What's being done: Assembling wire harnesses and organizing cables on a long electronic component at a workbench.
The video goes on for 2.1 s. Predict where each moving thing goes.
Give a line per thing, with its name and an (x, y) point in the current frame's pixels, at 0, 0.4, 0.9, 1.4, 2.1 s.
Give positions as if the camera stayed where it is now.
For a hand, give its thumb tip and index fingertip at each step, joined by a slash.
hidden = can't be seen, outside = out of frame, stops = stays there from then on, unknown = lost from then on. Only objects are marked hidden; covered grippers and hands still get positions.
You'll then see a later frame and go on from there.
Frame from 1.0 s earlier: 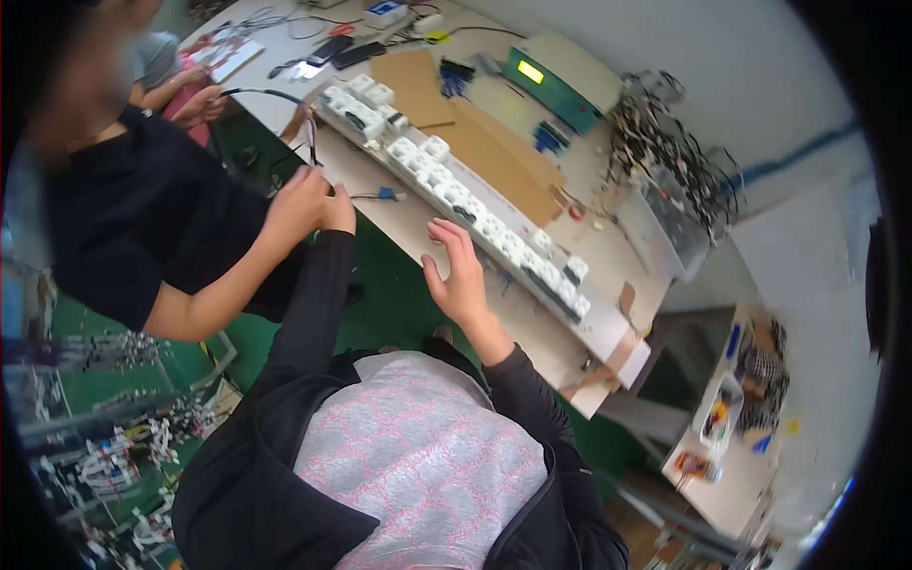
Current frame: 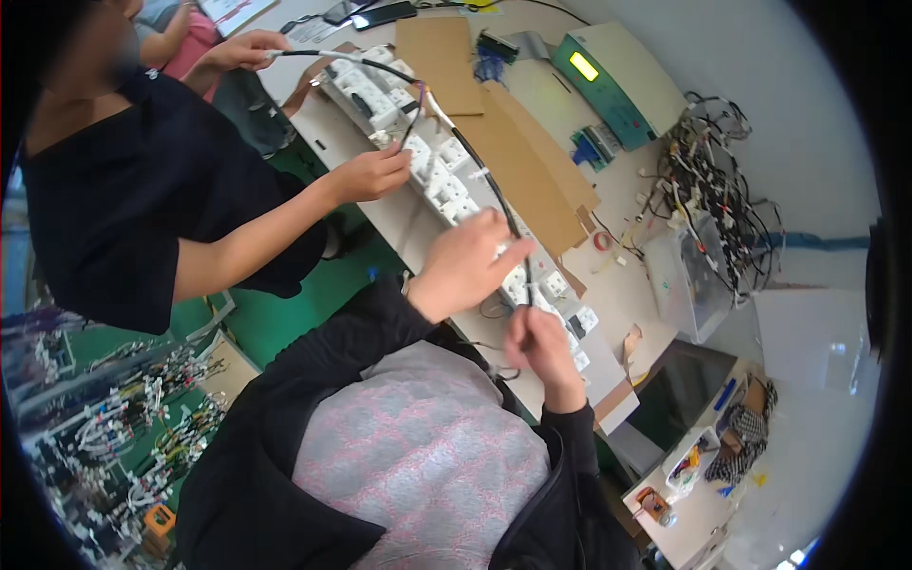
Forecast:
black branched wire harness: (497, 192) (611, 134) (535, 164) (513, 142) (503, 147)
left hand: (517, 243)/(510, 239) (411, 230)/(397, 216) (457, 142)/(484, 158) (428, 177)/(438, 193) (436, 154)/(435, 148)
right hand: (537, 303)/(519, 342) (662, 166)/(671, 156) (410, 239)/(406, 246) (450, 198)/(455, 181) (423, 208)/(428, 195)

